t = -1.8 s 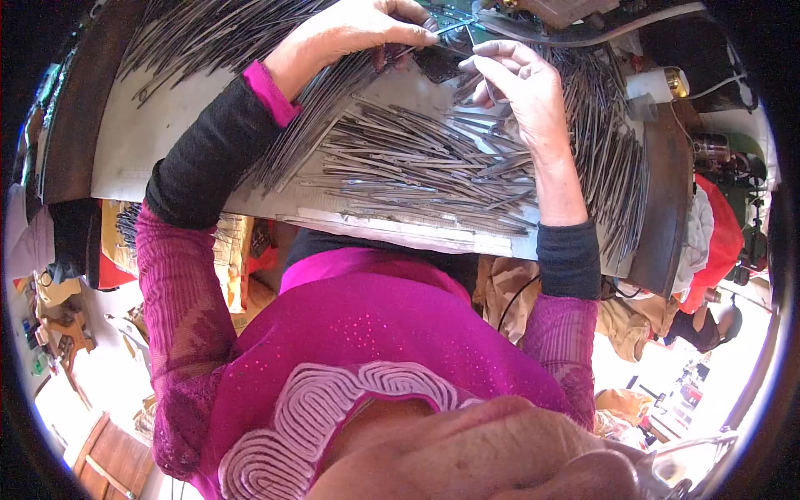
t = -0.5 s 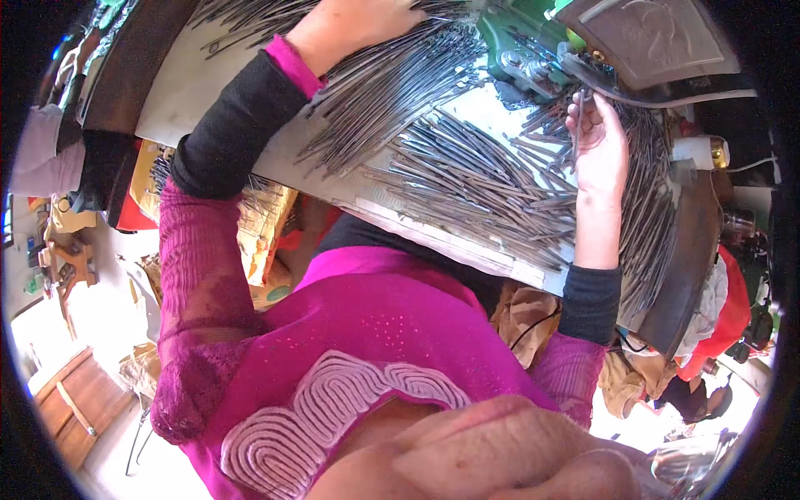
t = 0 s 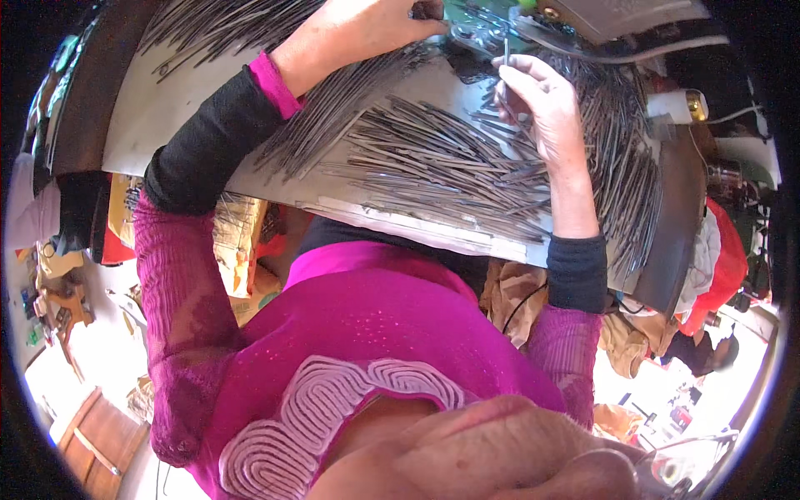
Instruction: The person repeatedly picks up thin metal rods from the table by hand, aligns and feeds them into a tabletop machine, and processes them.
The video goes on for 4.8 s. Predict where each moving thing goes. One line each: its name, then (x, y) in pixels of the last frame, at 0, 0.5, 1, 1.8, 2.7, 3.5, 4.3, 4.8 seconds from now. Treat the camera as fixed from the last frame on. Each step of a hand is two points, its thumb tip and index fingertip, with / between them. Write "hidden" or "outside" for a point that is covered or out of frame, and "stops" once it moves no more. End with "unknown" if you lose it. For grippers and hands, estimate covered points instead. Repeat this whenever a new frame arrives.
hinged metal rib: (508, 77) (513, 93) (510, 92) (520, 97) (507, 105) (491, 80) (518, 50) (518, 43)
long metal rod: hidden (389, 75) (385, 77) (461, 112) (466, 114) (447, 108) hidden hidden
left hand: (445, 22)/(434, 8) (471, 28)/(455, 15) (468, 30)/(453, 16) (479, 46)/(489, 35) (489, 37)/(479, 43) (490, 73)/(470, 71) (486, 23)/(459, 42) (478, 17)/(446, 32)
right hand: (508, 71)/(495, 64) (513, 64)/(499, 60) (511, 64)/(497, 61) (523, 67)/(506, 58) (507, 81)/(497, 71) (490, 97)/(483, 102) (556, 64)/(537, 53) (557, 60)/(540, 49)

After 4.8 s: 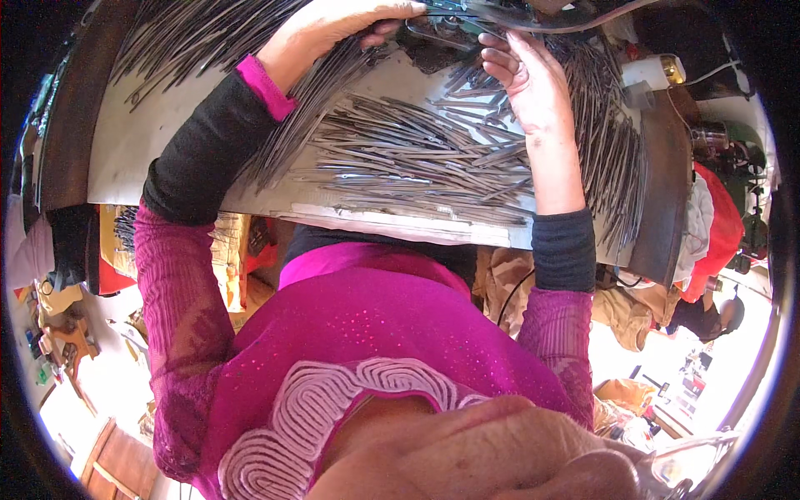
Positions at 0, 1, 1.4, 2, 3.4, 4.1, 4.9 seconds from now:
hinged metal rib: (475, 25) (462, 42) (459, 115) (459, 112) (464, 104) (461, 101) (456, 99)
thin metal wire rod: hidden hidden hidden (361, 95) (354, 89) (388, 108) (394, 105)
left hand: (429, 5)/(398, 24) (406, 46)/(392, 28) (413, 31)/(399, 34) (432, 26)/(437, 29) (450, 14)/(425, 36) (451, 16)/(439, 38) (450, 17)/(439, 44)
right hand: (518, 37)/(500, 29) (474, 69)/(473, 54) (452, 104)/(445, 76) (453, 98)/(446, 71) (463, 64)/(455, 65) (463, 49)/(455, 50) (459, 49)/(449, 49)

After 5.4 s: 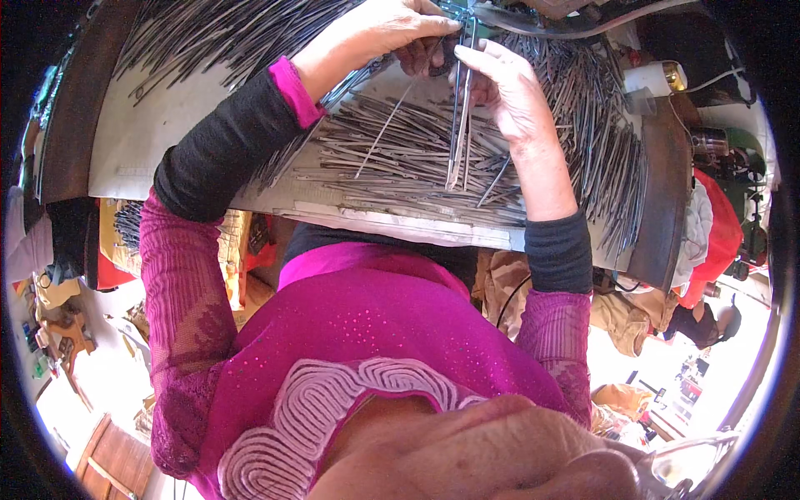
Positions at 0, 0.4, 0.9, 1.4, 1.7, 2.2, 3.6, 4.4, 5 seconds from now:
hinged metal rib: (461, 102) (493, 119) hidden hidden hidden hidden hidden hidden hidden
short metal strip: (495, 182) (495, 182) (495, 182) (495, 183) (460, 152) hidden (436, 44) (438, 19) hidden
hinged metal rib: hidden hidden hidden hidden hidden hidden (477, 76) (500, 59) (487, 70)
left hand: (457, 21)/(444, 48) (474, 40)/(453, 53) (482, 145)/(481, 130) (437, 117)/(438, 98) (458, 118)/(467, 105) (446, 36)/(422, 55) (417, 46)/(445, 45) (458, 26)/(443, 50) (316, 28)/(320, 7)
right hand: (468, 50)/(456, 53) (489, 59)/(475, 57) (592, 120)/(597, 108) (502, 170)/(518, 169) (467, 134)/(467, 142) (485, 108)/(483, 88) (476, 67)/(468, 56) (509, 46)/(496, 34) (524, 44)/(510, 36)

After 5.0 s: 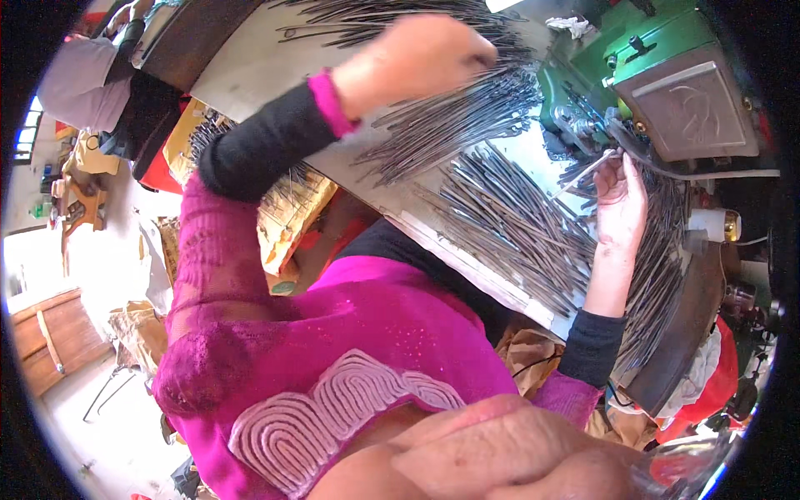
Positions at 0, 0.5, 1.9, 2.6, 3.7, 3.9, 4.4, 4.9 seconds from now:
hinged metal rib: (590, 170) (587, 176) (589, 179) (588, 179) (581, 185) stops
long metal rod: hidden hidden (491, 125) (495, 138) (546, 188) (545, 186) (535, 184) (546, 192)
left hand: (480, 71)/(488, 54) (399, 24)/(393, 16) (580, 102)/(562, 115) (565, 119)/(557, 128) (581, 126)/(571, 131) (582, 126)/(572, 131) (582, 124)/(565, 130) (573, 130)/(582, 124)
right hand: (627, 161)/(619, 149) (626, 159)/(617, 147) (597, 152)/(582, 141) (596, 151)/(582, 142) (589, 163)/(579, 155) (586, 163)/(576, 154) (583, 163)/(575, 156) (592, 161)/(577, 159)

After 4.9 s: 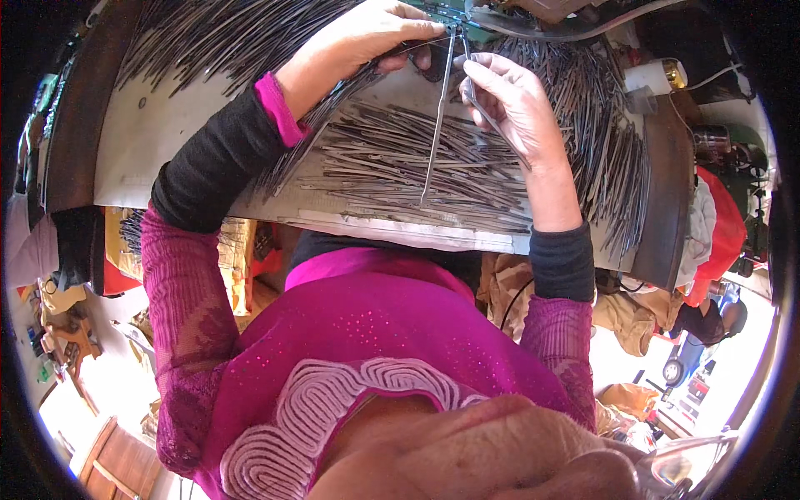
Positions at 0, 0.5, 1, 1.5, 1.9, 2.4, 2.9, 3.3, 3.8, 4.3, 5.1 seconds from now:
hinged metal rib: (475, 97) (457, 72) (470, 62) (482, 33) (480, 31) (482, 31) (465, 51) (467, 46) (471, 114) (462, 119) (457, 113)
long metal rod: (439, 119) (413, 112) hidden hidden hidden hidden hidden hidden hidden hidden hidden
thin metal wire rod: hidden hidden hidden hidden hidden hidden hidden hidden hidden (342, 103) (356, 94)
left hand: (436, 43)/(448, 32) (451, 75)/(439, 70) (449, 76)/(442, 78) (437, 13)/(410, 37) (436, 9)/(409, 33) (437, 16)/(415, 33) (438, 41)/(423, 58) (395, 57)/(382, 40) (408, 30)/(397, 19) (437, 23)/(440, 33) (454, 18)/(450, 30)
right hand: (475, 64)/(461, 69) (455, 95)/(449, 100) (497, 64)/(481, 66) (520, 41)/(502, 32) (520, 43)/(505, 36) (521, 44)/(505, 34) (488, 60)/(492, 43) (484, 72)/(482, 61) (461, 97)/(450, 85) (456, 105)/(445, 85) (458, 84)/(449, 70)

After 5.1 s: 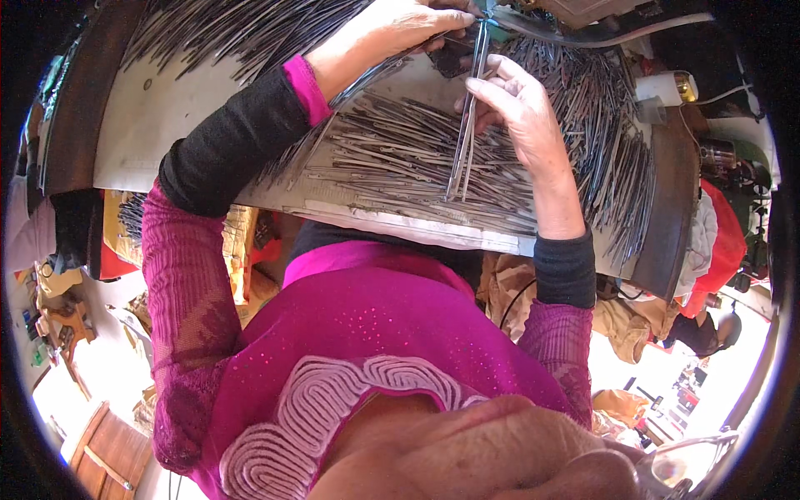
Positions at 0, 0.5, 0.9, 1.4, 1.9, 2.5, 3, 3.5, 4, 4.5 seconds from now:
hinged metal rib: (470, 110) (480, 112) (479, 107) (475, 105) (515, 127) hidden hidden hidden hidden hidden
thin metal wire rod: (369, 85) (374, 83) (408, 112) (403, 109) hidden hidden hidden hidden hidden hidden
short metal strip: hidden hidden hidden hidden hidden hidden hidden hidden (456, 63) (435, 55)
thin metal rod: hidden hidden hidden hidden hidden hidden hidden hidden (510, 79) (487, 69)
left hand: (474, 15)/(468, 26) (472, 15)/(443, 39) (475, 23)/(461, 46) (476, 23)/(457, 47) (480, 37)/(459, 52) (444, 108)/(434, 96) (441, 102)/(436, 91) (455, 76)/(459, 81) (461, 65)/(451, 75) (458, 34)/(447, 59)
right hand: (474, 81)/(465, 67) (484, 71)/(472, 67) (484, 56)/(475, 56) (484, 51)/(473, 52) (516, 64)/(498, 58) (583, 118)/(588, 102) (494, 105)/(497, 91) (502, 96)/(504, 81) (518, 80)/(509, 73) (498, 85)/(491, 79)

